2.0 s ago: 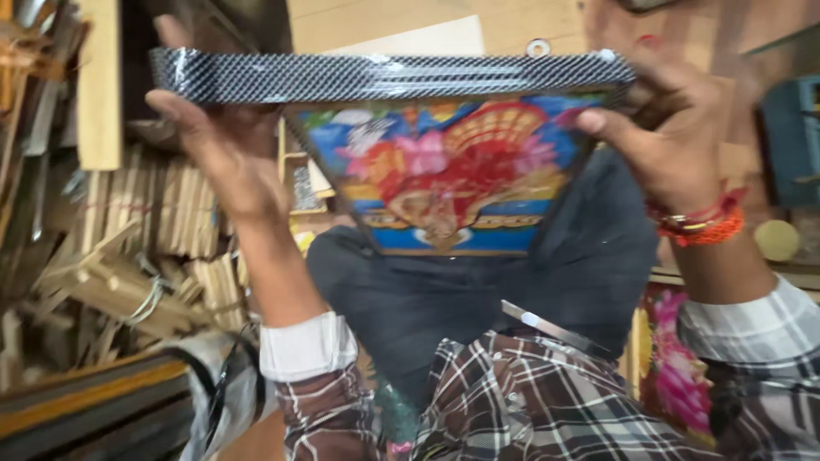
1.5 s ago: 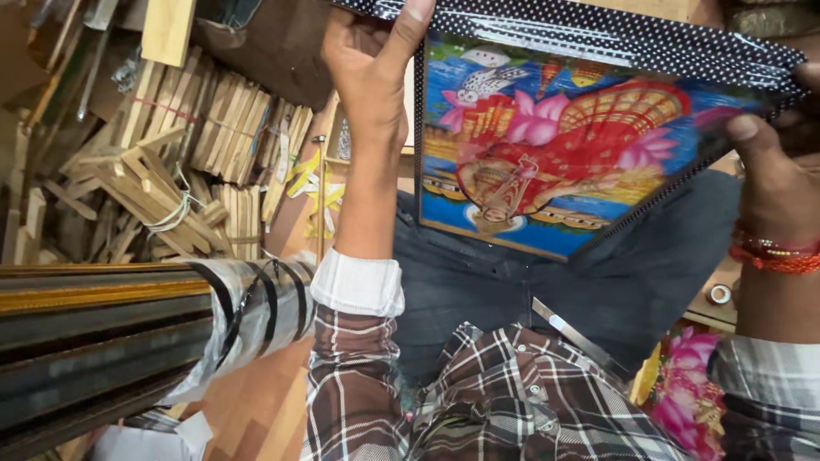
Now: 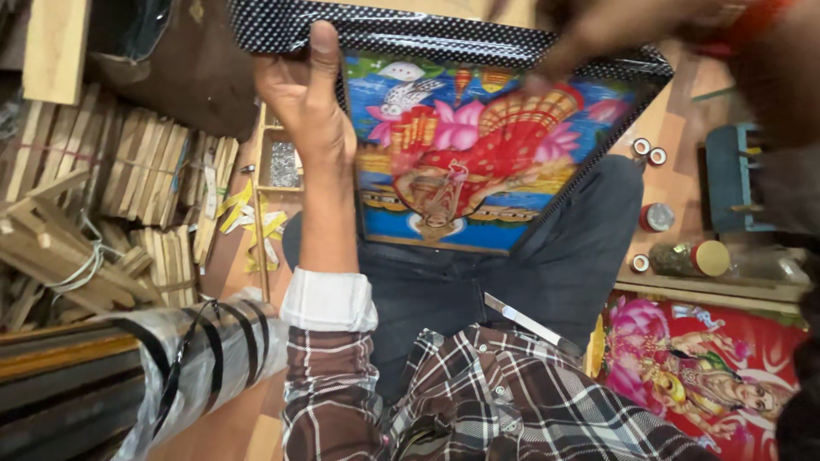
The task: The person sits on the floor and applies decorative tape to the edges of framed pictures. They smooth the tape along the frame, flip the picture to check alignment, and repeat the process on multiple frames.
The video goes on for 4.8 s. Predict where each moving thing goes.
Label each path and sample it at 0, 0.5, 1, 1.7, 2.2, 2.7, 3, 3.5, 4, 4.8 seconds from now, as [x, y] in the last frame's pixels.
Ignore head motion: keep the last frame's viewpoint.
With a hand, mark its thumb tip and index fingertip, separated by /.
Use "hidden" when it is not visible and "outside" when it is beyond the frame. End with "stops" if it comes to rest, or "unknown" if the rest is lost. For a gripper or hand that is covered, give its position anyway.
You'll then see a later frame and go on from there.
blue framed goddess picture: [474, 147] [461, 147] [484, 131] [430, 170] [439, 162] [450, 169] [457, 172] [437, 179] [427, 184] [465, 177]
black polka-dot tape roll: [263, 26] [256, 34] [258, 36] [305, 134] [302, 129] [292, 136] [299, 142] [297, 144] [301, 139] [328, 123]
metal utility knife: [528, 323] [528, 323] [528, 323] [528, 323] [528, 323] [528, 323] [508, 310] [546, 19] [353, 52] [533, 320]
left hand: [327, 35]/[289, 10] [336, 46]/[297, 19] [359, 49]/[286, 13] [352, 123]/[284, 102] [357, 120]/[286, 95] [349, 125]/[288, 108] [340, 139]/[300, 117] [370, 157]/[287, 118] [367, 157]/[307, 126] [363, 143]/[343, 99]

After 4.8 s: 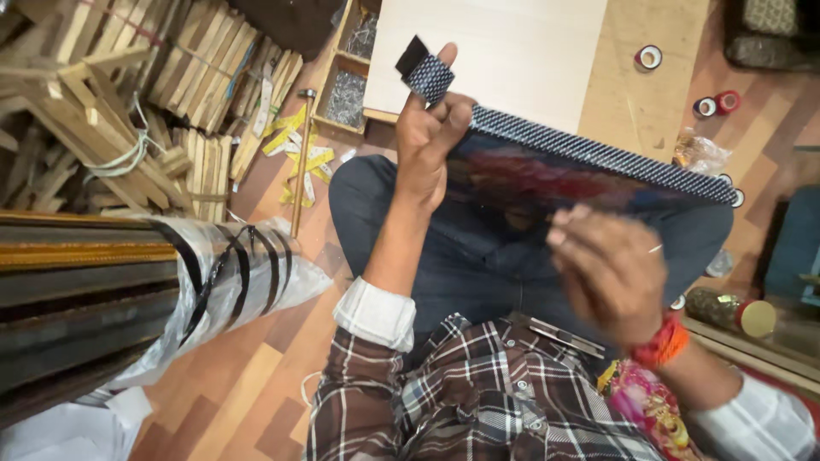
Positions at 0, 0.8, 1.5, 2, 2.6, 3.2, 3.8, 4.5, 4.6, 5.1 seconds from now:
blue framed goddess picture: [564, 179] [565, 186] [607, 173] [601, 179] [600, 176] [603, 166] [587, 165] [360, 209] [278, 442] outside
black polka-dot tape roll: [429, 78] [413, 91] [407, 86] [409, 92] [438, 150] [441, 115] [421, 86] [425, 78] stops
left hand: [466, 113]/[450, 55] [414, 115]/[418, 58] [485, 104]/[423, 55] [488, 103]/[434, 60] [509, 162]/[450, 112] [485, 151]/[464, 93] [430, 110]/[411, 83] [209, 425]/[119, 391] outside outside
right hand: [553, 258]/[552, 236] [496, 158]/[478, 123] [511, 156]/[510, 124] [711, 196]/[719, 163] [730, 200]/[739, 159] [530, 141]/[534, 99] [673, 170]/[687, 149] [535, 102]/[527, 91] [510, 115]/[507, 103] unknown

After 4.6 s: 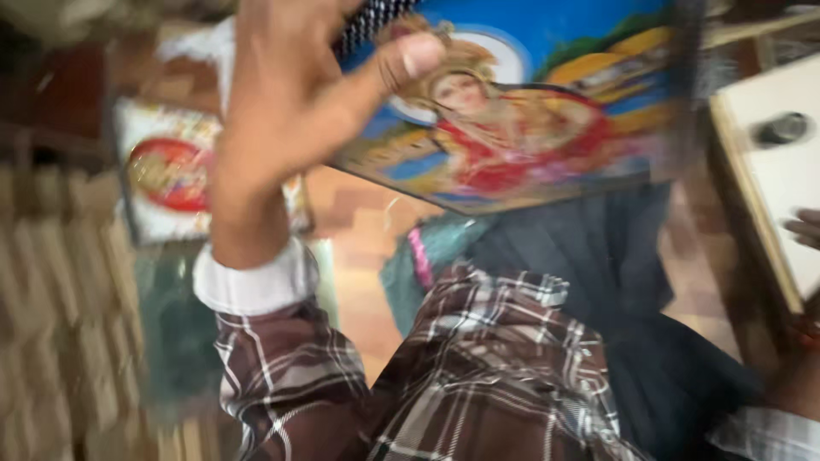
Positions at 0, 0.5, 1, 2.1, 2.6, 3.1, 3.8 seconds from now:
blue framed goddess picture: [512, 115] [259, 162] [237, 169] hidden hidden hidden hidden
black polka-dot tape roll: [784, 129] [784, 129] [784, 129] hidden [696, 289] stops
left hand: [413, 56]/[379, 4] [190, 103]/[144, 79] [150, 114]/[124, 115] [682, 306]/[688, 308] [719, 315]/[770, 317] outside [788, 67]/[799, 54]

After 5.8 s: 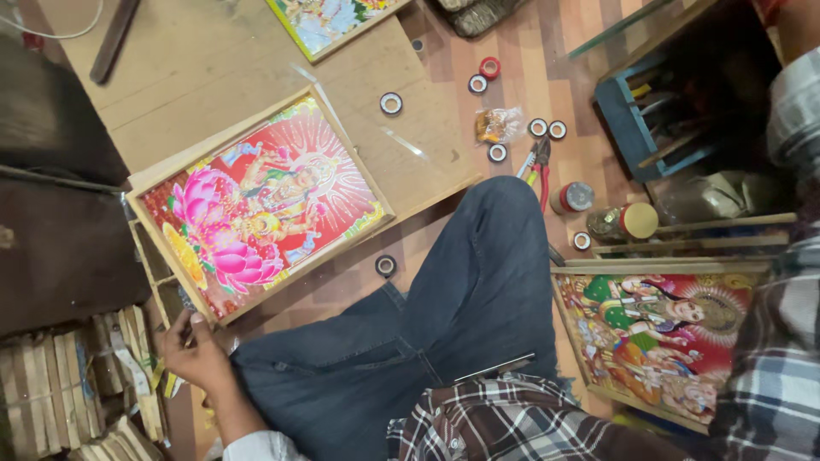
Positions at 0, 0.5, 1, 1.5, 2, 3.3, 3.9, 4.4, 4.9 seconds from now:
red framed lotus goddess picture: [260, 205] [262, 209] [258, 204] [258, 204] [259, 201] [273, 218] [281, 221] [294, 220] [292, 214]
clear glass sheet: hidden hidden [314, 208] [289, 186] [273, 191] [277, 209] [286, 215] [298, 216] [301, 205]
left hand: [195, 307]/[183, 304] [208, 309]/[185, 311] [177, 311]/[179, 298] [172, 258]/[145, 252] [234, 321]/[206, 304] [185, 300]/[166, 281] [197, 301]/[165, 279] [192, 295]/[165, 276] [341, 304]/[290, 295]

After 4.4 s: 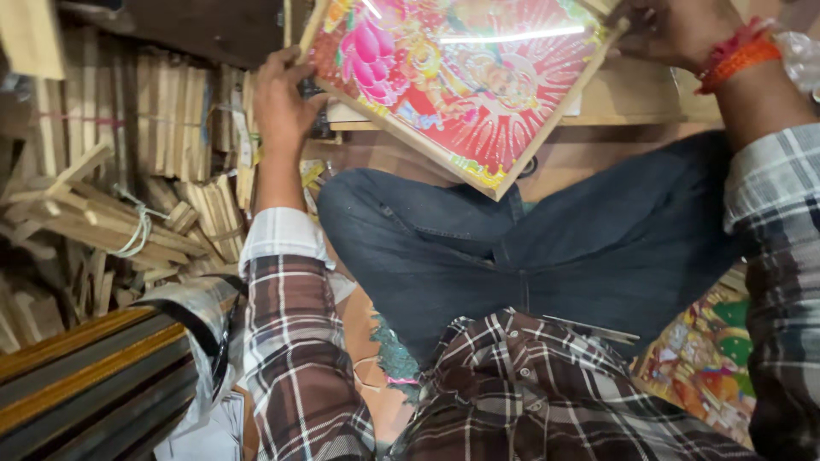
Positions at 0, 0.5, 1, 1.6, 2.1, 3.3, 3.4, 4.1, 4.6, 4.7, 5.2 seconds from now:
red framed lotus goddess picture: [461, 64] [461, 56] [456, 31] [459, 33] [454, 30] stops
clear glass sheet: [464, 61] [468, 50] [465, 25] [465, 33] [461, 31] stops
long dark gray straightedge: hidden hidden hidden hidden hidden outside outside [560, 59] [574, 58] [588, 54] [578, 67]
pen-shaped glass cutter: hidden hidden hidden hidden hidden hidden hidden [601, 212] [575, 223] [574, 215] [557, 222]
left hand: [331, 97]/[315, 61] [474, 186]/[429, 150] [444, 172]/[415, 131] [389, 173]/[384, 124] [391, 172]/[376, 134] outside outside [536, 183]/[530, 126] [537, 101]/[545, 32] [544, 104]/[559, 21] [536, 129]/[566, 19]

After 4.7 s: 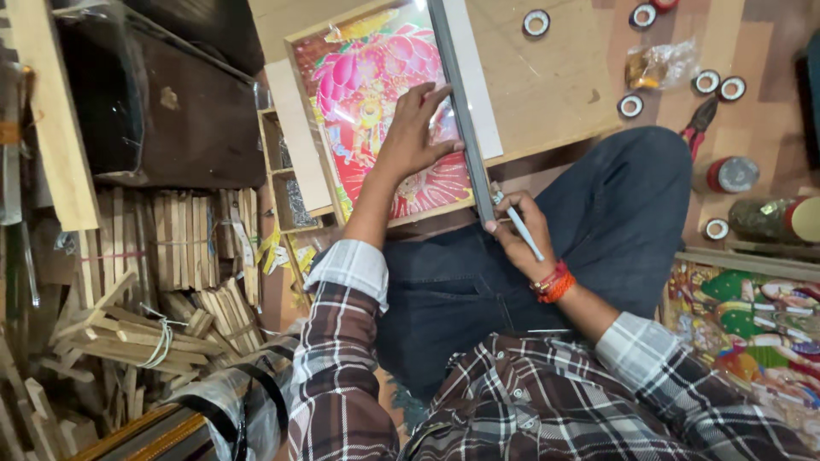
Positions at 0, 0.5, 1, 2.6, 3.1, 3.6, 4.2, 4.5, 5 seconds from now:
red framed lotus goddess picture: [381, 113] [381, 113] [381, 113] [381, 113] [381, 113] [381, 113] [381, 113] [393, 134] [385, 137]
clear glass sheet: [387, 113] [387, 113] [387, 113] [387, 113] [387, 113] [387, 113] [387, 113] [398, 134] [391, 135]
long dark gray straightedge: [460, 102] [464, 114] [469, 134] [457, 102] [457, 102] [460, 115] [465, 141] [457, 135] [457, 135]
pen-shaped glass cutter: [520, 228] [507, 237] [542, 226] hidden hidden [475, 51] [547, 234] [508, 178] [509, 159]
left hand: [463, 146]/[449, 86] [470, 167]/[459, 83] [464, 171]/[456, 88] [467, 168]/[455, 79] [467, 168]/[455, 80] [466, 171]/[455, 84] [467, 171]/[450, 95] [383, 161]/[334, 136] [373, 162]/[321, 137]
right hand: [486, 220]/[498, 204] [484, 233]/[498, 210] [521, 216]/[522, 203] unknown

